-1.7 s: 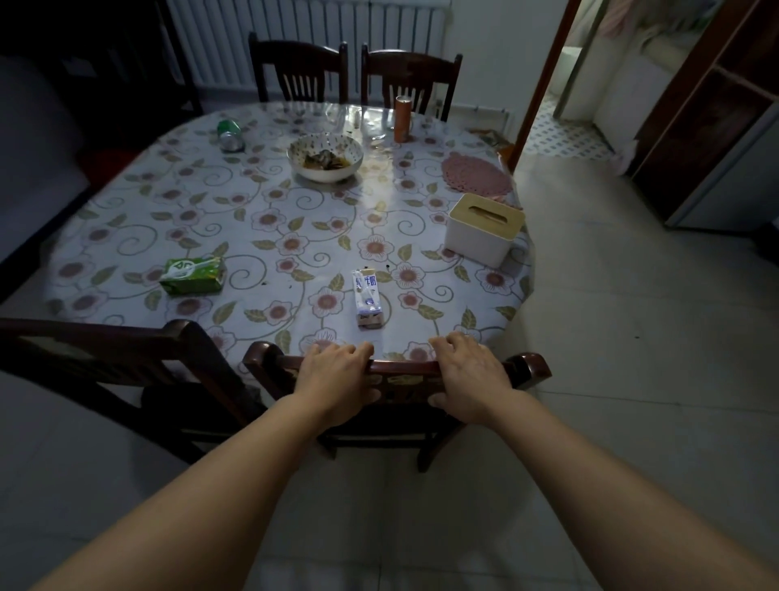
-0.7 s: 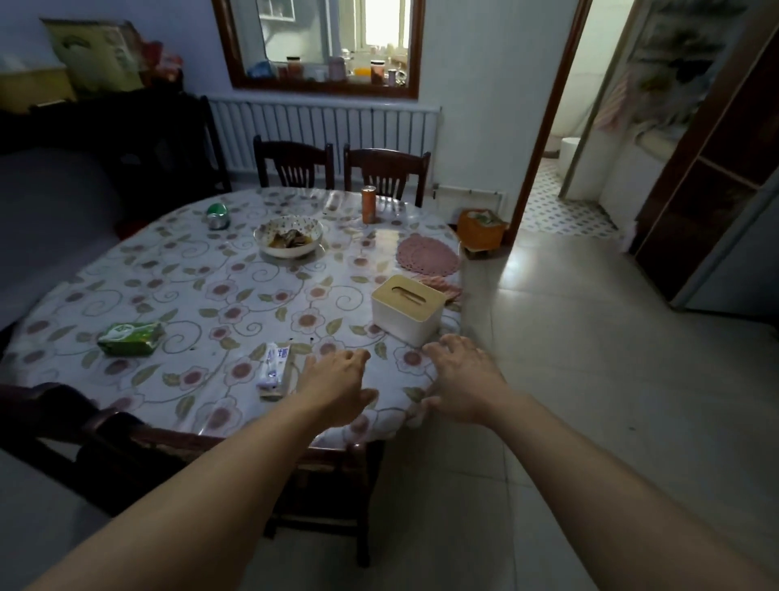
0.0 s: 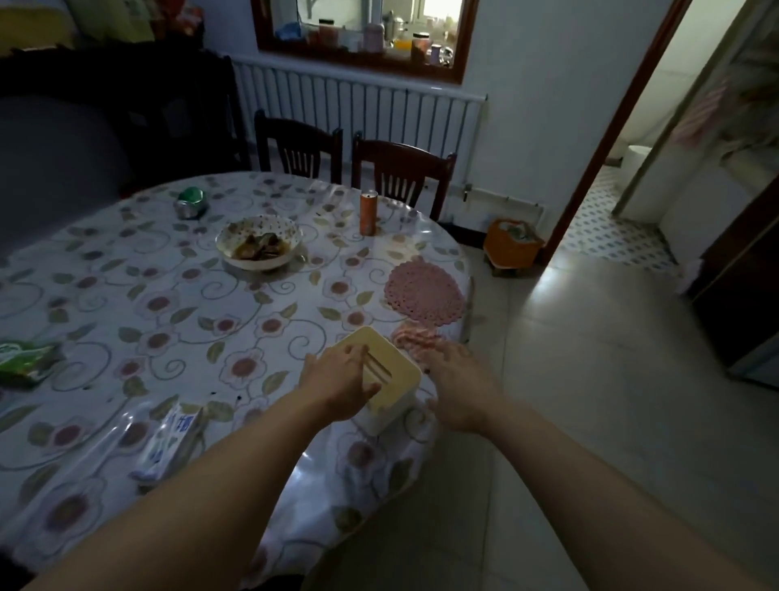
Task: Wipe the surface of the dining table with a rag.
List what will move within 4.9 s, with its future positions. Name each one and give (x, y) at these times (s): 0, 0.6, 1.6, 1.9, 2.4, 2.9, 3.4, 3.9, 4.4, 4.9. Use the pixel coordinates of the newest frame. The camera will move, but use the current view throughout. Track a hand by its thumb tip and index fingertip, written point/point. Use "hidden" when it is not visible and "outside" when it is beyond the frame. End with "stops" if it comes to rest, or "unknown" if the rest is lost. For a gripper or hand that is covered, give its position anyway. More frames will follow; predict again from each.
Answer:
pink and white striped rag: (417, 339) (417, 339) (412, 309) (387, 289) (277, 358) (178, 347) (123, 334) (104, 355) (116, 346) (123, 378)
left hand: (383, 380)/(365, 339) (406, 316)/(376, 299) (390, 331)/(370, 317) (382, 296)/(363, 288) (255, 367)/(257, 351) (124, 408)/(87, 397) (70, 396)/(40, 389) (49, 428)/(31, 401) stops
right hand: (422, 393)/(419, 351) (445, 303)/(428, 286) (408, 300)/(409, 298) (393, 272)/(379, 268) (256, 331)/(261, 324) (191, 344)/(165, 341) (122, 345)/(124, 324) (78, 368)/(60, 365) (89, 365)/(64, 357) (124, 392)/(87, 393)

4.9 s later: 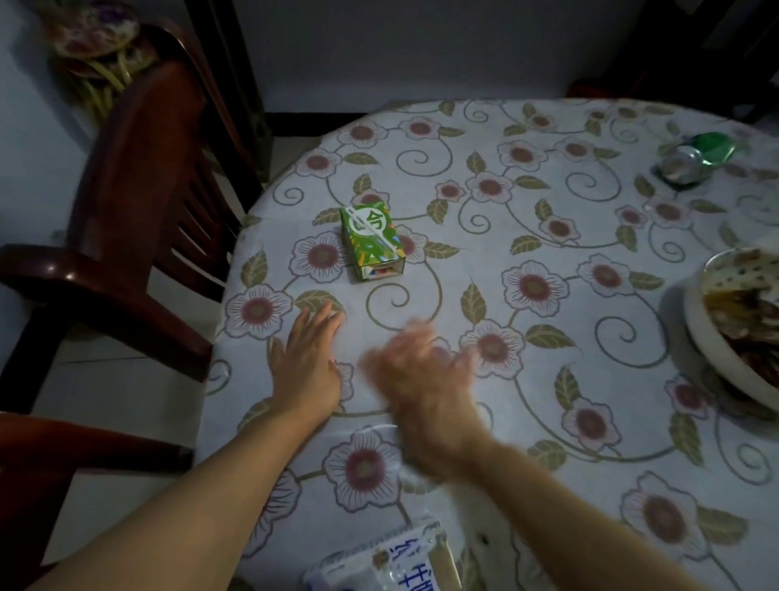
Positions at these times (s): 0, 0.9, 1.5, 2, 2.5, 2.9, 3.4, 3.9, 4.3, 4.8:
pink and white striped rag: (417, 359) (530, 292) (485, 253) (485, 270) stops
green drink carton: (372, 240) (372, 240) (376, 230) (362, 241) (596, 239) (606, 272) stops
white and blue milk carton: (387, 565) (387, 565) (387, 565) (387, 565) (387, 565) (387, 565) outside (491, 415) (615, 320) (625, 308)
left hand: (324, 351)/(335, 302) (448, 294)/(455, 259) (412, 258)/(351, 205) (371, 290)/(324, 243) (413, 325)/(377, 269) (419, 345)/(383, 284) (375, 426)/(333, 345) (391, 397)/(353, 320) (466, 353)/(428, 283) (411, 334)/(384, 269)
right hand: (403, 394)/(377, 351) (510, 304)/(502, 264) (458, 255)/(453, 224) (338, 235)/(374, 197) (586, 220)/(644, 214) (566, 284)/(649, 249) outside/(378, 494) (501, 443)/(516, 377) (624, 307)/(662, 281) (502, 310)/(509, 274)

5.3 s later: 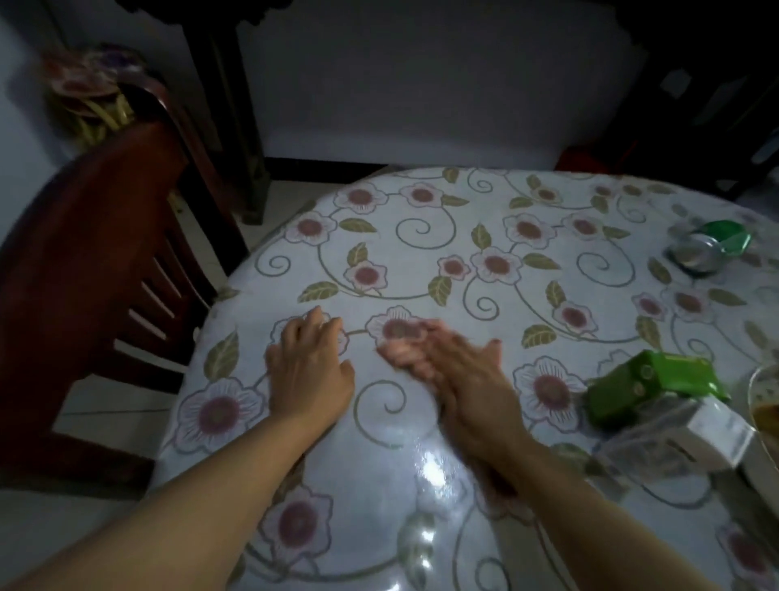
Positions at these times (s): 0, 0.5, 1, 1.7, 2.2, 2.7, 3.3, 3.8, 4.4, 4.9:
pink and white striped rag: (432, 355) (359, 308) (331, 349) (495, 466) outside outside outside outside (562, 543) outside
left hand: (345, 354)/(336, 314) (308, 337)/(303, 298) (270, 350)/(256, 311) outside/(318, 560) outside outside outside outside outside outside
right hand: (434, 356)/(414, 337) (336, 323)/(318, 290) (307, 372)/(271, 337) (507, 545)/(490, 462) outside outside outside outside outside/(571, 533) outside

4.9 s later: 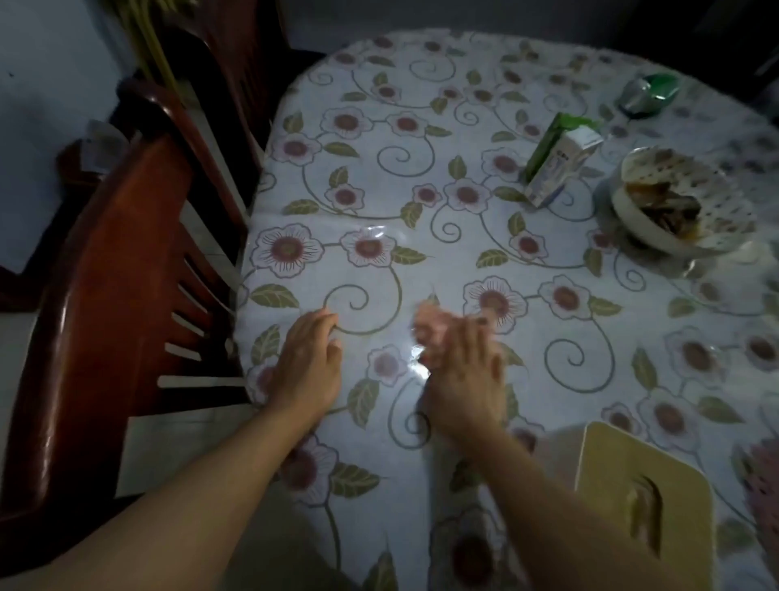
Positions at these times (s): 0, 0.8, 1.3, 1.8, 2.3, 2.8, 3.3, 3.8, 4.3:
pink and white striped rag: (446, 331) (471, 407) (406, 472) (328, 526) (336, 521) (479, 411) (462, 525) stops
white tissue box with wooden lid: (633, 506) (633, 506) (633, 506) (633, 506) (633, 506) (633, 506) (633, 506) (604, 501) (628, 343)
left hand: (331, 336)/(330, 310) (317, 421)/(324, 387) (301, 439)/(307, 401) (272, 438)/(284, 402) (263, 431)/(262, 381) (328, 428)/(332, 393) (418, 466)/(407, 411) (528, 485)/(505, 416) (573, 367)/(537, 322)
right hand: (436, 367)/(456, 317) (441, 428)/(470, 371) (427, 462)/(401, 472) outside/(305, 548) (355, 590)/(313, 551) (453, 436)/(483, 387) (505, 560)/(504, 475) outside/(655, 504) (685, 413)/(668, 365)

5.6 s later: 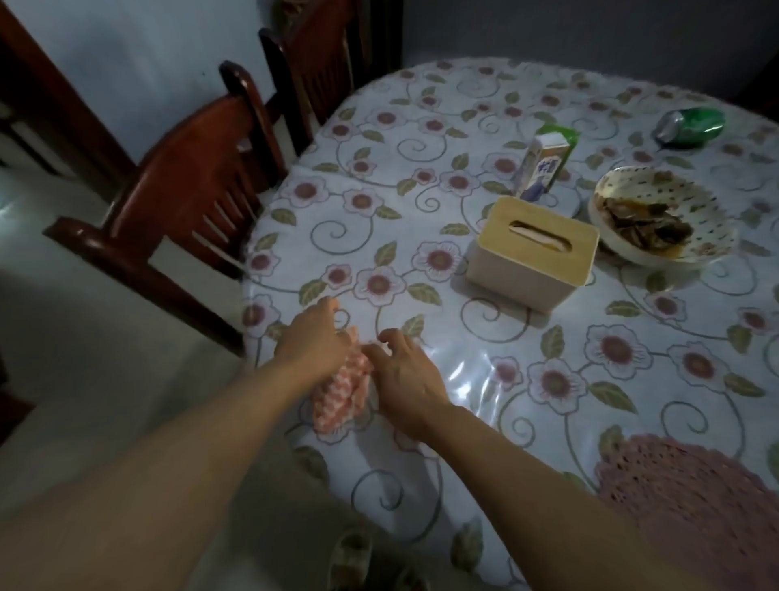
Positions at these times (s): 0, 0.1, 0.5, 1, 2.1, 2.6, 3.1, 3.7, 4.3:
pink and white striped rag: (342, 390) (337, 390) (400, 382) (613, 443) outside outside outside outside outside
slim orange can: outside outside outside outside outside outside (681, 298) (673, 304) (673, 304)
left hand: (351, 324)/(334, 295) (336, 333)/(325, 304) (370, 354)/(367, 324) (521, 381)/(512, 340) outside outside (724, 302)/(705, 265) outside (757, 278)/(764, 250)
right hand: (375, 372)/(365, 341) (343, 391)/(333, 348) (382, 407)/(384, 368) (624, 442)/(641, 433) outside outside outside outside outside

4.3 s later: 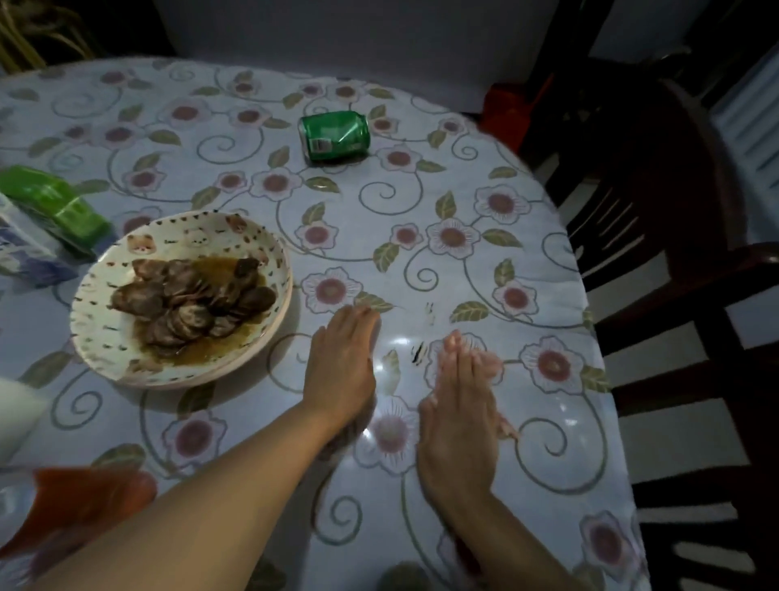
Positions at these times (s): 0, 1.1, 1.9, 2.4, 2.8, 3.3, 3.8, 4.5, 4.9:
pink and white striped rag: (475, 375) (419, 408) (397, 437) (373, 536) outside outside outside (459, 484) (433, 394)
left hand: (359, 353)/(372, 310) (356, 322)/(371, 292) (343, 368)/(362, 334) (332, 397)/(355, 349) (337, 457)/(346, 407) (292, 556)/(313, 497) outside/(292, 545) (258, 551)/(276, 480) (248, 462)/(270, 407)
right hand: (428, 396)/(452, 349) (429, 415)/(399, 386) (399, 473)/(372, 421) (378, 571)/(345, 519) outside outside outside (437, 518)/(451, 452) (424, 421)/(429, 370)

